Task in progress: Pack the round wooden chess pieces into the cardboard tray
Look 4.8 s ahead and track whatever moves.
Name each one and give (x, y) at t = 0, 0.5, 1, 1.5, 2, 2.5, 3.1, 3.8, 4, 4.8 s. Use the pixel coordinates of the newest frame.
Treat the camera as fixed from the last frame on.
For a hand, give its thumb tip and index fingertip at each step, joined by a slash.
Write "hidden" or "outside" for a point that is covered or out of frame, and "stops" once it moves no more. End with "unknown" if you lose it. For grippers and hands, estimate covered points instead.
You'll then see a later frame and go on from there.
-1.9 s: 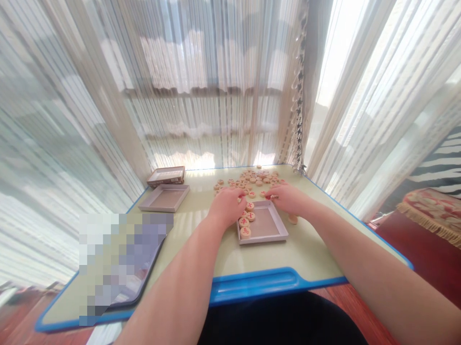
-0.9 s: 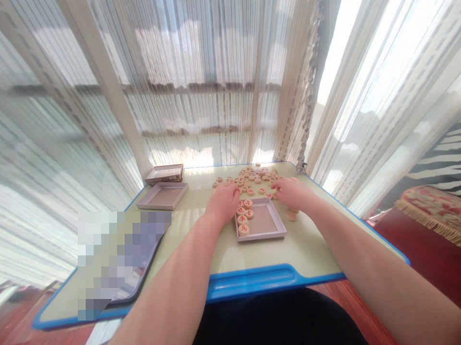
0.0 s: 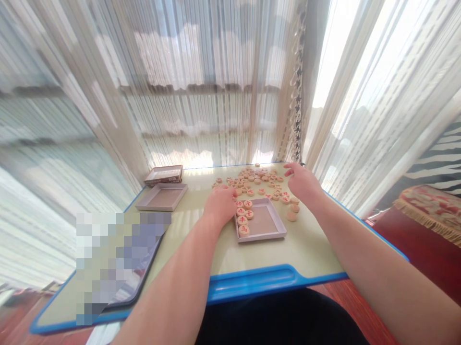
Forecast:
left hand: (229, 202)/(237, 199) (228, 200)/(236, 198) (230, 199)/(237, 197) (232, 199)/(240, 198) (229, 201)/(237, 198) (222, 199)/(233, 187) (224, 201)/(234, 194) (220, 198)/(228, 190) (223, 199)/(235, 193) (226, 198)/(235, 194)
right hand: (294, 179)/(285, 168) (289, 192)/(282, 186) (285, 195)/(281, 192) (273, 194)/(268, 196) (272, 192)/(272, 195) (295, 181)/(287, 176) (275, 186)/(271, 186) (276, 189)/(272, 186) (269, 192)/(267, 195) (268, 192)/(264, 185)

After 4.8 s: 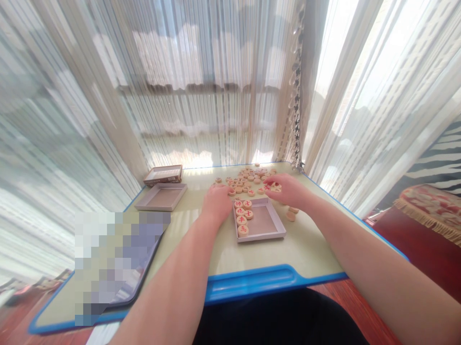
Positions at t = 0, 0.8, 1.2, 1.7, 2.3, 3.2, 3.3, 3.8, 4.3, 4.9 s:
round wooden chess piece with red character: hidden (262, 212) (262, 213) (261, 217) (254, 211) (250, 212) stops
right hand: (267, 191)/(264, 185) (265, 215)/(261, 214) (265, 215)/(262, 213) (263, 217)/(260, 213) (257, 214)/(256, 210) (250, 214)/(250, 212) (251, 215)/(250, 210) (259, 188)/(253, 188) (261, 190)/(257, 195) (270, 193)/(262, 195)

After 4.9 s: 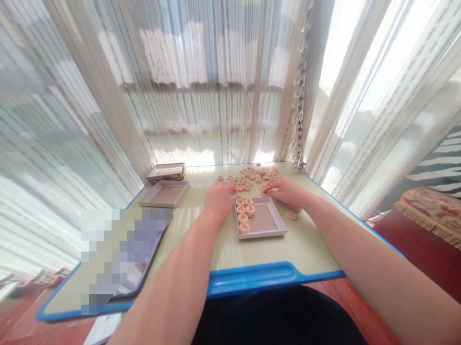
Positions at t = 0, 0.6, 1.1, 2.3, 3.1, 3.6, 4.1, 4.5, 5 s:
round wooden chess piece with red character: hidden (268, 191) (266, 194) (257, 219) (253, 220) stops
right hand: (270, 192)/(262, 194) (268, 196)/(266, 194) (267, 196)/(266, 195) (262, 221)/(259, 216) (261, 221)/(259, 217) (260, 222)/(259, 216) (259, 225)/(264, 219) (263, 221)/(268, 216) (272, 189)/(265, 188)

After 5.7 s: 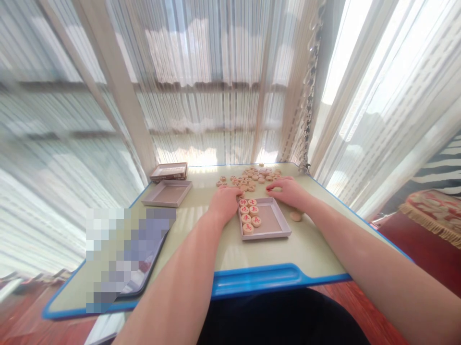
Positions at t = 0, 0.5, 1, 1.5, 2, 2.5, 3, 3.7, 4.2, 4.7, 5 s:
round wooden chess piece with red character: (270, 189) (275, 189) (258, 213) (256, 218) stops
round wooden chess piece with red character: hidden hidden hidden hidden hidden hidden hidden (244, 188) (254, 188) stops
left hand: (231, 200)/(244, 194) (232, 198)/(242, 194) (232, 197)/(242, 195) (233, 198)/(242, 194) (234, 198)/(242, 195) (233, 198)/(243, 196) (235, 196)/(242, 195) (243, 191)/(244, 182) (257, 191)/(255, 188) (257, 188)/(256, 196) (260, 191)/(258, 195)
right hand: (269, 193)/(267, 191) (273, 191)/(269, 185) (259, 223)/(257, 216) (258, 224)/(257, 219) (256, 224)/(256, 220) (262, 222)/(260, 218) (263, 221)/(257, 218) (262, 199)/(261, 200) (263, 193)/(257, 188) stops

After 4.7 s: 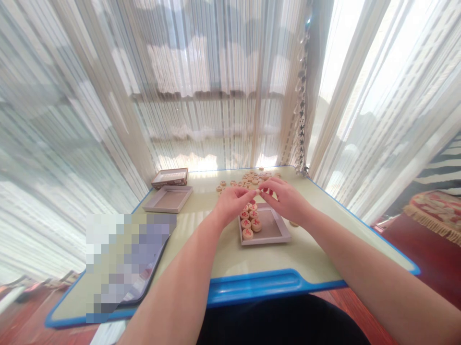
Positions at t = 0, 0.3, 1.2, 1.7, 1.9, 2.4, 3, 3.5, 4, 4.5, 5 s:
round wooden chess piece with red character: (257, 192) (257, 193) (257, 199) (263, 233) (258, 232) (257, 233) (268, 221) (267, 227) (264, 232) (260, 234) (258, 234)
left hand: (257, 192)/(256, 200) (259, 196)/(258, 199) (255, 196)/(254, 199) (249, 192)/(248, 196) (249, 192)/(248, 197) (249, 193)/(248, 198) (248, 195)/(246, 204) (241, 191)/(241, 198) stops
right hand: (263, 193)/(258, 191) (264, 194)/(257, 192) (265, 198)/(258, 198) (268, 222)/(267, 219) (267, 229)/(266, 224) (260, 234)/(277, 235) (273, 223)/(277, 222) (275, 227)/(268, 224) (274, 233)/(270, 233) (269, 234)/(270, 231) (264, 224)/(263, 224)

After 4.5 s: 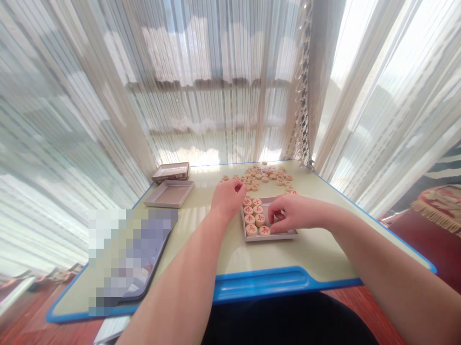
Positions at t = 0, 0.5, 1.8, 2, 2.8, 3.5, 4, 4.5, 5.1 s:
left hand: (244, 186)/(245, 193) (246, 187)/(246, 194) (245, 189)/(245, 196) (244, 190)/(244, 196) (233, 181)/(234, 182) (238, 189)/(245, 183) (241, 190)/(246, 185) (238, 188)/(245, 186) (246, 185)/(248, 185)
right hand: (274, 231)/(274, 227) (269, 221)/(267, 220) (275, 214)/(273, 220) (278, 189)/(274, 192) (277, 186)/(280, 180) (283, 186)/(280, 181) (280, 185)/(277, 184) (272, 185)/(270, 187) (268, 187)/(265, 189)

